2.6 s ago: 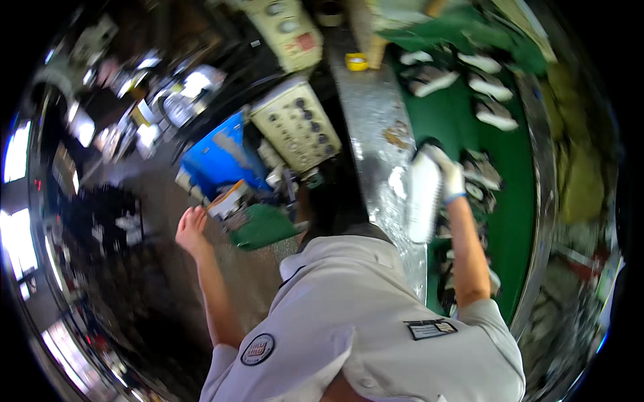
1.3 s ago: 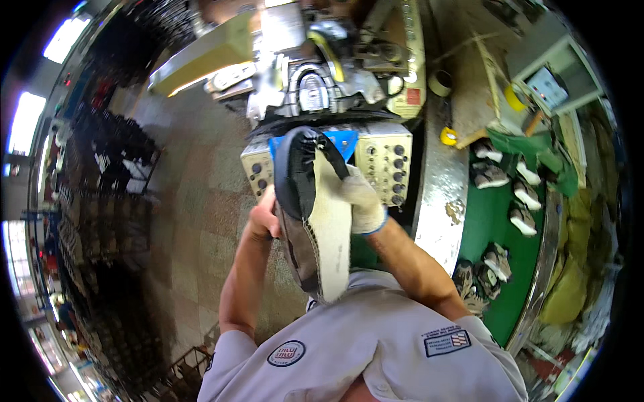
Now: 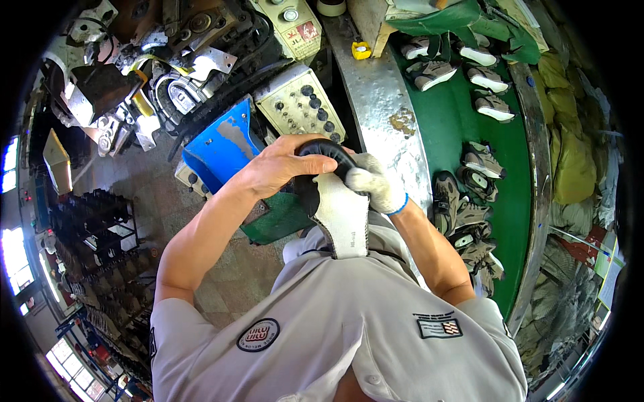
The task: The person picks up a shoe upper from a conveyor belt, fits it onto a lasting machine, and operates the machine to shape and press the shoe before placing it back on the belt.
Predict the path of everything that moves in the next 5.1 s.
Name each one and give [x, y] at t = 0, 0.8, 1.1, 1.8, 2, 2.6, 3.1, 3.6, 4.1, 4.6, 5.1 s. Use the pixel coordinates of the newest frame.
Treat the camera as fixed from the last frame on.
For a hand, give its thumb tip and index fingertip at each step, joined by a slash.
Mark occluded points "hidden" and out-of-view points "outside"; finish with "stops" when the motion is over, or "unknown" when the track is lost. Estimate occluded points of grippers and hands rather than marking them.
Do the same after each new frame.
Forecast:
grey and black shoe on a last: [335, 199] [344, 185] [356, 175] [450, 207] [446, 200] stops
grey and black shoe on a last: [493, 106] [493, 106] [493, 106] [493, 106] [493, 106] [494, 113] [437, 120] [251, 141] [199, 129] [205, 128] [211, 129]
left hand: [333, 162]/[342, 155] [348, 152]/[345, 137] [358, 173]/[355, 140] [450, 177]/[439, 167] [412, 175]/[407, 169] [365, 185]/[361, 187] [344, 116]/[342, 116] [219, 136]/[220, 133] [180, 143]/[173, 138] [199, 143]/[208, 132] [193, 141]/[205, 131]
right hand: [352, 172]/[326, 165] [359, 160]/[343, 156] [396, 144]/[365, 133] [500, 183]/[484, 183] [501, 195]/[498, 211] [484, 102]/[488, 124] [452, 135]/[443, 126] [274, 123]/[262, 119] [211, 107]/[206, 105] [212, 107]/[205, 111] [218, 110]/[210, 118]

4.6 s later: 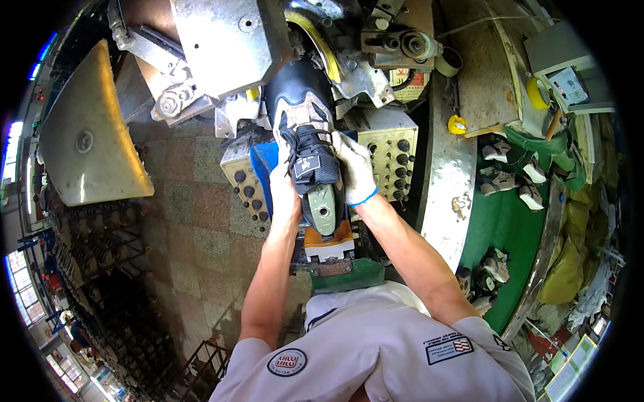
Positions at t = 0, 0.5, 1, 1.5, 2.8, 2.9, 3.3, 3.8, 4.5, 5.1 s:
grey and black shoe on a last: [307, 147] [310, 149] [315, 158] [300, 161] [290, 159] [289, 144] [305, 206] [305, 206] hidden hidden
grey and black shoe on a last: [498, 180] [498, 180] [498, 180] [498, 180] [484, 215] [473, 220] [377, 205] [322, 163] [313, 149] [309, 149]
left hand: [289, 158]/[303, 150] [283, 153]/[299, 145] [295, 155]/[308, 148] [275, 163]/[279, 156] [318, 174]/[296, 161] [315, 168]/[289, 154] [307, 194]/[304, 163] [272, 141]/[271, 130] [279, 150]/[309, 150] [275, 145]/[308, 150]
right hand: [337, 134]/[320, 129] [336, 137]/[319, 138] [337, 129]/[322, 133] [381, 157]/[369, 161] [498, 226]/[484, 208] [487, 226]/[469, 208] [405, 199]/[383, 187] [353, 149]/[337, 138] [340, 133]/[324, 133] [335, 132]/[321, 133]

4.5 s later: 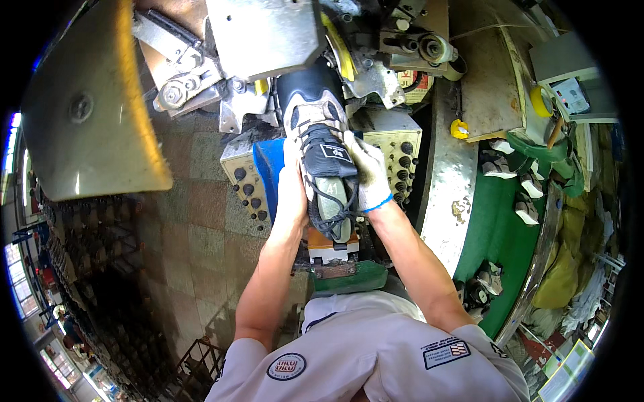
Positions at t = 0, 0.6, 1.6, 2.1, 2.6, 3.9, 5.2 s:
grey and black shoe on a last: hidden hidden hidden [304, 199] [289, 223] [478, 270] hidden
grey and black shoe on a last: [497, 166] [497, 166] [497, 166] [497, 166] [497, 166] [497, 166] [348, 188]
left hand: [285, 148]/[314, 150] [280, 143]/[314, 149] [277, 138]/[306, 147] [315, 226]/[289, 213] [297, 244]/[272, 231] [436, 249]/[432, 239] [306, 156]/[305, 149]
right hand: [348, 133]/[332, 133] [343, 132]/[328, 133] [342, 128]/[325, 130] [431, 201]/[428, 192] [419, 208]/[414, 191] [487, 228]/[489, 235] [384, 179]/[367, 164]

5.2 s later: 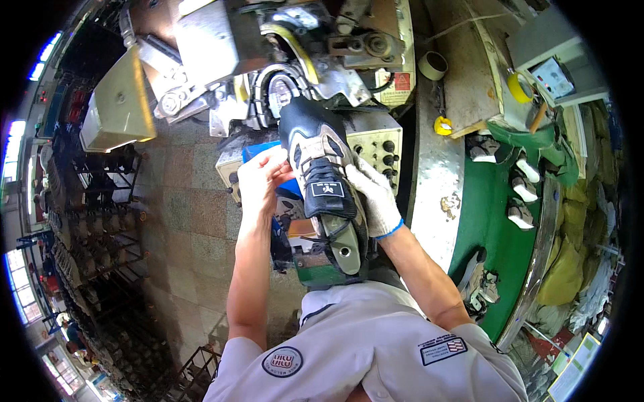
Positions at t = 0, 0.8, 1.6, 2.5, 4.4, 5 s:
grey and black shoe on a last: [288, 213] hidden hidden [301, 208] [464, 281] hidden
grey and black shoe on a last: [322, 179] [292, 144] [297, 155] [306, 140] hidden hidden
grey and black shoe on a last: [519, 213] [519, 213] [519, 213] [519, 213] [524, 228] [507, 234]
left hand: [284, 152]/[285, 148] [267, 147]/[287, 150] [269, 145]/[291, 153] [305, 223]/[285, 216] [418, 237]/[413, 233] [443, 195]/[438, 189]
right hand: [352, 167]/[339, 157] [313, 134]/[302, 134] [315, 129]/[303, 134] [402, 202]/[398, 192] [515, 220]/[511, 236] [503, 251]/[497, 231]

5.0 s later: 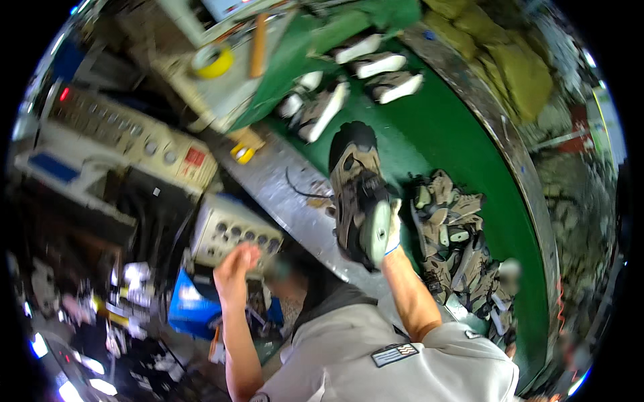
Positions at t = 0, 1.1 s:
grey and black shoe on a last: [359, 193] [185, 305]
left hand: [247, 255]/[247, 246] [162, 331]/[156, 320]
right hand: [389, 199]/[362, 189] [164, 309]/[164, 300]

